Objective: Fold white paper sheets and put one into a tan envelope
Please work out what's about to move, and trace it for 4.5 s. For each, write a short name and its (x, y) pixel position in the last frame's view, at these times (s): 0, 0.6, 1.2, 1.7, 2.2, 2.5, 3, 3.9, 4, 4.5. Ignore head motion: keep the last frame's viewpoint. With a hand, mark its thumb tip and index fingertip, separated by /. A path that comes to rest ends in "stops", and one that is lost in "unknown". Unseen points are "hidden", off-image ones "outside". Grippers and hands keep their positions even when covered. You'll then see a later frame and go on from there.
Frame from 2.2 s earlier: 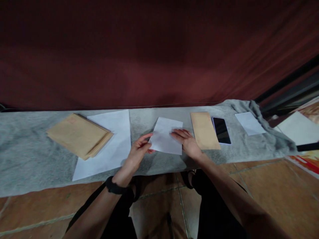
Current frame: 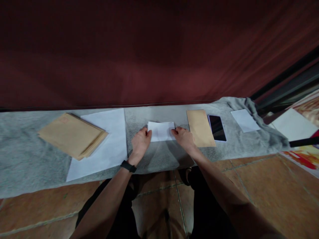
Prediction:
left hand: (150, 132)/(148, 134) (150, 132)/(148, 133) (150, 132)/(147, 130) (166, 136)/(161, 125) (165, 138)/(160, 126) (164, 137)/(159, 126) (158, 137)/(159, 126) (152, 132)/(147, 122) (155, 133)/(151, 123) (160, 139)/(161, 127)
right hand: (172, 131)/(176, 134) (172, 129)/(175, 128) (159, 137)/(159, 127) (163, 138)/(160, 127) (167, 133)/(168, 124) (171, 131)/(173, 123) (161, 139)/(159, 130) (169, 132)/(171, 123) (168, 132)/(170, 123) (160, 137)/(161, 128)

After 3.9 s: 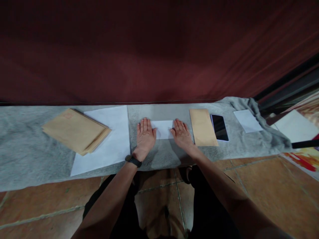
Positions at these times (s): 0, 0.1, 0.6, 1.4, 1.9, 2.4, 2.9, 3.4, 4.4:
left hand: (155, 130)/(150, 120) (158, 131)/(154, 120) (163, 137)/(164, 125) (158, 131)/(151, 122) (159, 130)/(154, 120) (163, 136)/(164, 126) (160, 132)/(155, 122) (155, 131)/(149, 122) (164, 135)/(163, 124)
right hand: (172, 130)/(174, 121) (171, 130)/(172, 121) (163, 135)/(164, 126) (168, 131)/(172, 122) (171, 129)/(175, 121) (164, 134)/(165, 125) (168, 132)/(170, 122) (172, 130)/(175, 121) (166, 133)/(167, 123)

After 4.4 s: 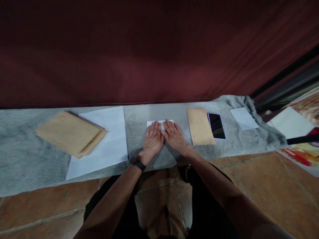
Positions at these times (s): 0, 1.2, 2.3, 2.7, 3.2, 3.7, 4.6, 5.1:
folded white paper sheet: (161, 129) (162, 130) (158, 119) (162, 129) (163, 133) stops
left hand: (161, 135)/(160, 124) (157, 131)/(150, 122) (147, 123)/(138, 109) (154, 130)/(157, 124) (160, 136)/(159, 127) (164, 140)/(164, 128) (157, 135)/(150, 124) (165, 143)/(163, 131)
right hand: (163, 133)/(164, 123) (170, 128)/(169, 120) (170, 116)/(169, 117) (171, 132)/(169, 133) (176, 136)/(170, 137) (160, 135)/(159, 125) (169, 130)/(169, 122) (166, 130)/(164, 124)

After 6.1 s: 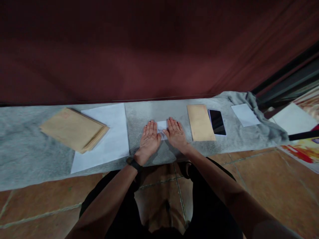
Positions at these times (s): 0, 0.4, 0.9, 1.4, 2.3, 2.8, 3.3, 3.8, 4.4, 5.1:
left hand: (159, 135)/(155, 124) (155, 135)/(152, 124) (164, 137)/(163, 126) (162, 135)/(160, 125) (164, 136)/(165, 124) (163, 134)/(162, 124) (165, 135)/(160, 124) (165, 135)/(160, 124) (160, 132)/(155, 123) (170, 136)/(166, 126)
right hand: (164, 131)/(168, 121) (164, 130)/(170, 120) (167, 131)/(167, 122) (167, 134)/(166, 125) (163, 131)/(162, 124) (165, 131)/(165, 123) (171, 131)/(173, 121) (174, 130)/(175, 121) (169, 133)/(171, 123) (170, 133)/(171, 123)

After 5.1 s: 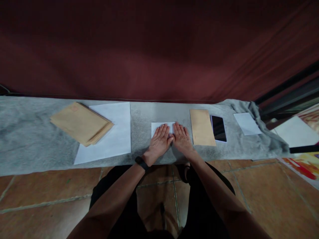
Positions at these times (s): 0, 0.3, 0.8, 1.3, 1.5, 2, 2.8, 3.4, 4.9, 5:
folded white paper sheet: (165, 131) (166, 131) (166, 131) (165, 132) (165, 133) (173, 123) (162, 132) stops
left hand: (171, 138)/(168, 127) (169, 136)/(164, 125) (158, 130)/(155, 121) (158, 128)/(157, 123) (157, 127)/(158, 129) (159, 120)/(157, 117) (152, 127)/(157, 120) (164, 138)/(165, 126) (160, 137)/(162, 126) (159, 137)/(160, 126)
right hand: (172, 135)/(174, 125) (172, 135)/(175, 125) (178, 132)/(180, 124) (164, 140)/(167, 128) (159, 147)/(165, 129) unknown

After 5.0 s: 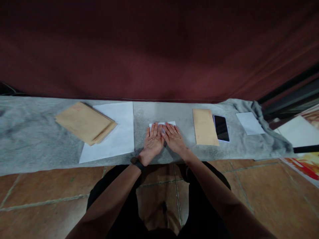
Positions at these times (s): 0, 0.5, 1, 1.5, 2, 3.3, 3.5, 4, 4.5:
left hand: (162, 136)/(162, 125) (162, 134)/(155, 124) (158, 133)/(150, 123) (167, 143)/(168, 130) (166, 144)/(164, 132) (152, 143)/(161, 138) (152, 141)/(158, 137) (157, 140)/(159, 133) (166, 136)/(162, 125)
right hand: (164, 135)/(163, 127) (166, 133)/(168, 123) (173, 130)/(176, 122) (164, 136)/(164, 126) (166, 137)/(167, 127) (170, 135)/(173, 125) (170, 135)/(173, 125) (165, 136)/(165, 126) (163, 135)/(163, 126)

